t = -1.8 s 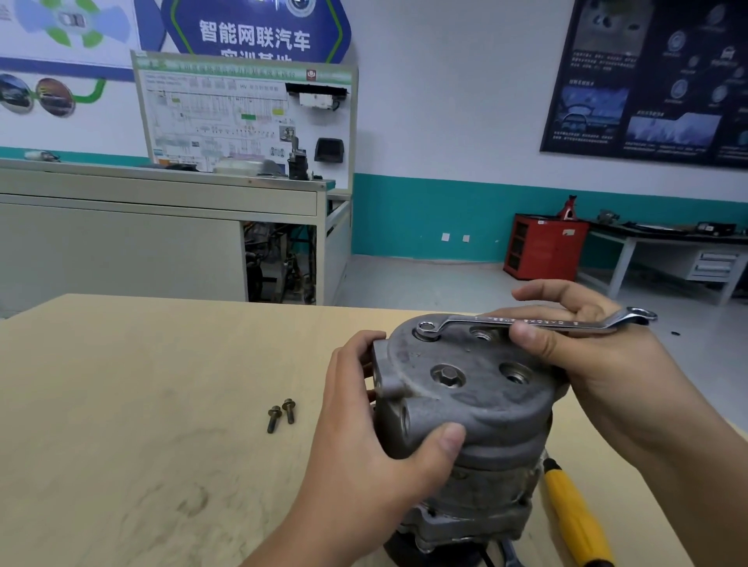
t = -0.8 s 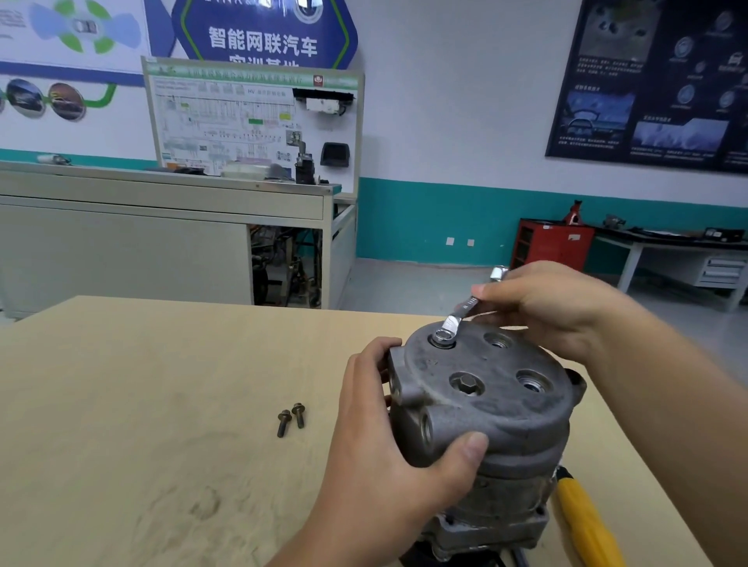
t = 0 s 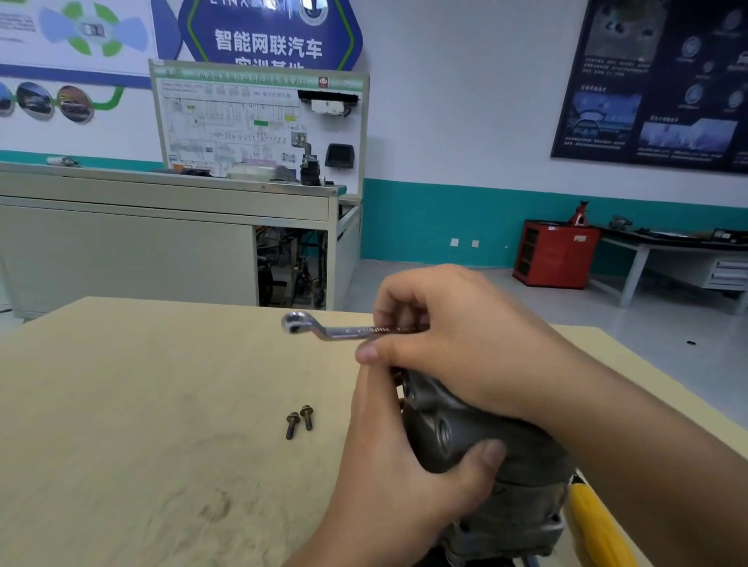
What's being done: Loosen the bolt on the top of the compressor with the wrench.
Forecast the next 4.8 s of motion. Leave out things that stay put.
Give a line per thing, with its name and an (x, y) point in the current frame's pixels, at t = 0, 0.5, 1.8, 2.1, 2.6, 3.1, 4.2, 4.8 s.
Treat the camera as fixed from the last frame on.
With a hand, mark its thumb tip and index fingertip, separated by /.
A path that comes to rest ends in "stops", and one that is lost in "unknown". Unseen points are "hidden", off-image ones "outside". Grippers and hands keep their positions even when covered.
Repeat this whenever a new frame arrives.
silver offset ring wrench: (372, 332) (556, 384) (373, 328) (507, 385) (545, 321) (460, 295) (563, 377) (510, 302)
left hand: (496, 452)/(433, 327) (503, 460)/(435, 342) (504, 454)/(436, 333) (503, 458)/(440, 344) (506, 464)/(447, 348) (499, 459)/(442, 350) (508, 466)/(444, 348) (511, 469)/(445, 349)
right hand: (340, 348)/(376, 338) (525, 381)/(521, 342) (376, 342)/(383, 331) (467, 385)/(456, 365) (555, 311)/(526, 326) (445, 278)/(446, 283) (506, 377)/(482, 336) (512, 285)/(508, 287)

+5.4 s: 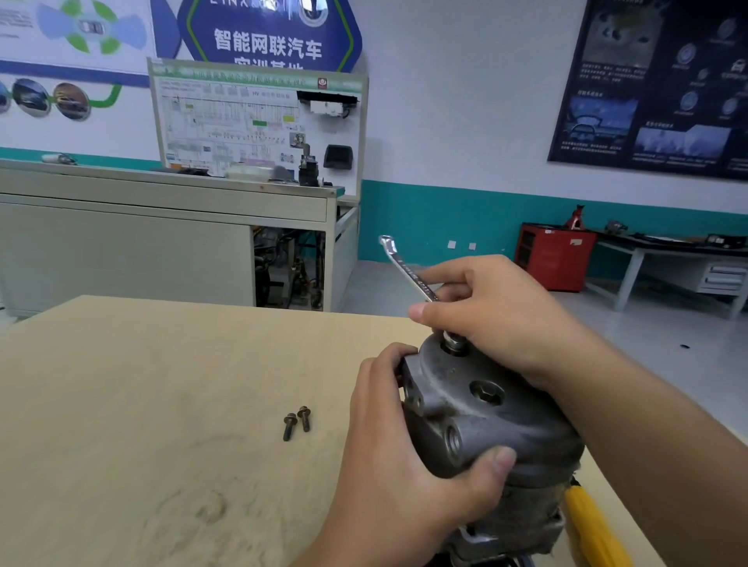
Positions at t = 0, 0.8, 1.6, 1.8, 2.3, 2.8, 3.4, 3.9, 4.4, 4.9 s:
silver offset ring wrench: (422, 288) (577, 372) (493, 299) (458, 295) (380, 336) (586, 362) (519, 304) (415, 282) (479, 235) (538, 263)
right hand: (399, 307)/(401, 287) (511, 380)/(493, 342) (493, 275)/(497, 275) (444, 283)/(437, 284) (374, 349)/(381, 340) (539, 378)/(515, 346) (526, 288)/(525, 292) (397, 303)/(396, 283) (476, 262)/(484, 276) (505, 255)/(510, 283)

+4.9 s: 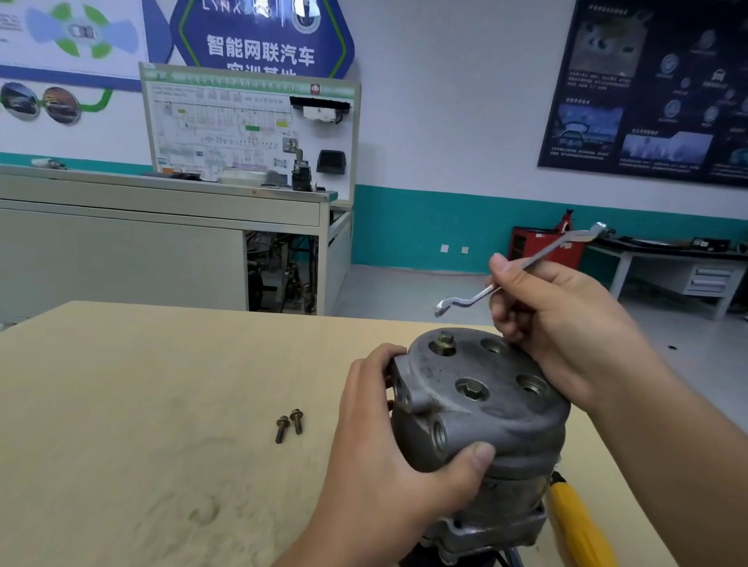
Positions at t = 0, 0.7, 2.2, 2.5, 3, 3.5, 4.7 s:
silver offset ring wrench: (520, 267) (516, 293) (544, 296) (519, 297) (510, 306) (517, 313) (375, 292)
brass hex flange bolt: (444, 343) (444, 343) (461, 340) (453, 344) (447, 341) (452, 340) hidden
left hand: (488, 467)/(432, 354) (488, 453)/(434, 352) (456, 333)/(460, 325) (446, 344)/(452, 328) (451, 333)/(456, 320) (457, 331)/(460, 327) (456, 366)/(438, 316)
right hand: (488, 259)/(494, 286) (503, 269)/(507, 293) (530, 274)/(521, 301) (501, 278)/(498, 310) (512, 297)/(519, 283) (517, 304)/(538, 286) (403, 310)/(352, 275)

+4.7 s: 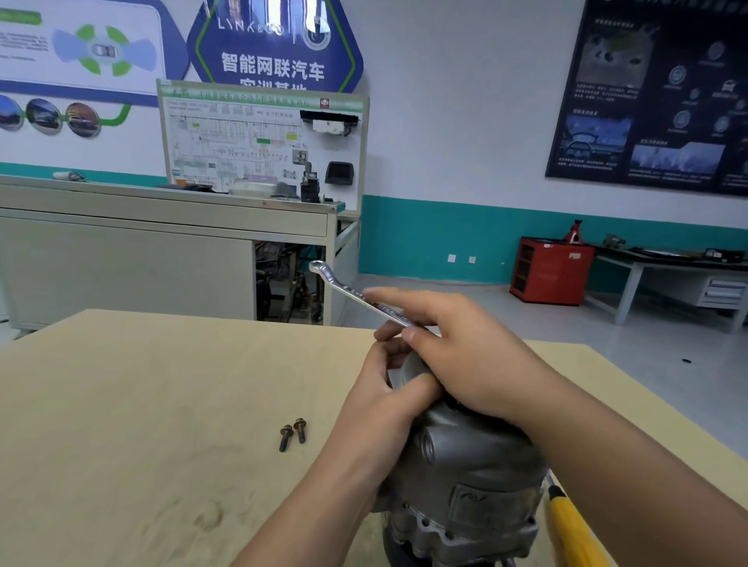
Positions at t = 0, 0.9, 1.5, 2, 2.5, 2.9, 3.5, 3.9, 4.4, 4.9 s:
silver offset ring wrench: (374, 306) (543, 354) (547, 322) (561, 331) (564, 337) (562, 338) (559, 341) (607, 347) (617, 356) hidden
gray metal compressor: (467, 462) (470, 464) (471, 464) (477, 459) (477, 459) (477, 459) (483, 463) (485, 469) (484, 474) hidden
brass hex flange bolt: hidden (441, 359) (444, 355) (374, 332) (274, 436) (274, 438) (271, 444) stops
left hand: (450, 379)/(434, 330) (445, 382)/(440, 343) (457, 368)/(456, 354) (365, 308)/(374, 325) (280, 408)/(273, 436) (272, 414)/(261, 441) (511, 447)/(470, 375) (528, 460)/(475, 386) (542, 465)/(472, 387) unknown
right hand: (401, 324)/(352, 290) (504, 354)/(477, 330) (540, 314)/(518, 312) (553, 325)/(523, 322) (552, 335)/(530, 329) (552, 334)/(525, 330) (531, 330)/(531, 328) (660, 295)/(601, 290) (731, 299)/(664, 366) unknown

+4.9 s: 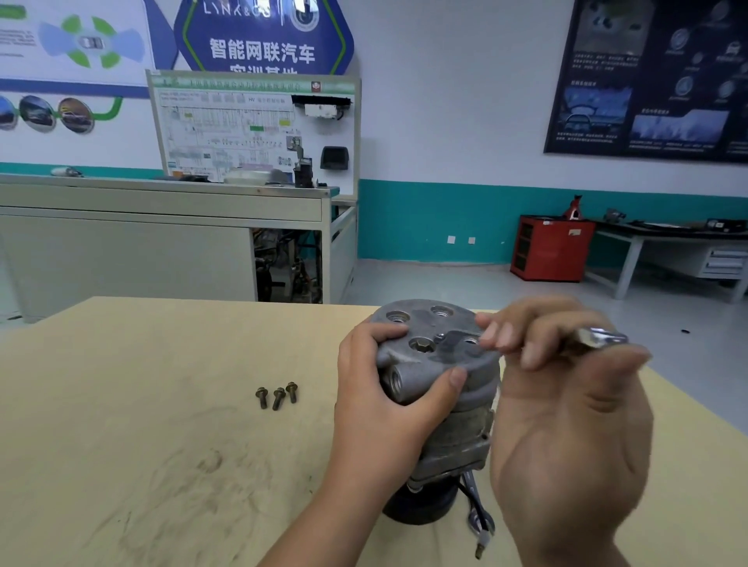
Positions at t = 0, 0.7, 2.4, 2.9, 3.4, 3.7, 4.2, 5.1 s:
silver offset ring wrench: hidden hidden hidden hidden (482, 370) (500, 340) (495, 317) (469, 306)
brass hex flange bolt: (422, 345) (422, 345) hidden hidden (405, 340) (405, 342) (421, 345) (424, 342)

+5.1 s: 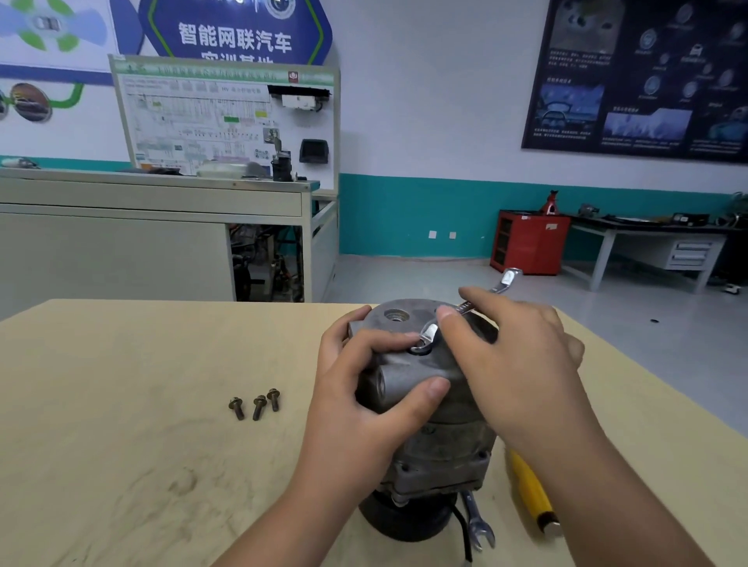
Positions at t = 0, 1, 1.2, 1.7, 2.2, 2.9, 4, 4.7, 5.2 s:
silver offset ring wrench: (467, 306) (340, 304) (312, 333) (417, 430) (531, 368) (459, 304) (333, 321) (517, 419) (466, 316)
gray metal compressor: (427, 414) (411, 414) (407, 414) (411, 412) (416, 413) stops
left hand: (449, 393)/(430, 341) (455, 402)/(360, 315) (441, 404)/(315, 288) (427, 381)/(346, 289) (456, 412)/(412, 318) (449, 408)/(426, 357) (435, 405)/(396, 329) (447, 408)/(376, 315) (450, 408)/(382, 318)
right hand: (444, 299)/(452, 272) (360, 316)/(331, 303) (350, 331)/(320, 329) (352, 389)/(377, 384) (435, 371)/(454, 354) (424, 283)/(450, 289) (372, 329)/(337, 314) (450, 343)/(430, 337) (449, 299)/(451, 321)

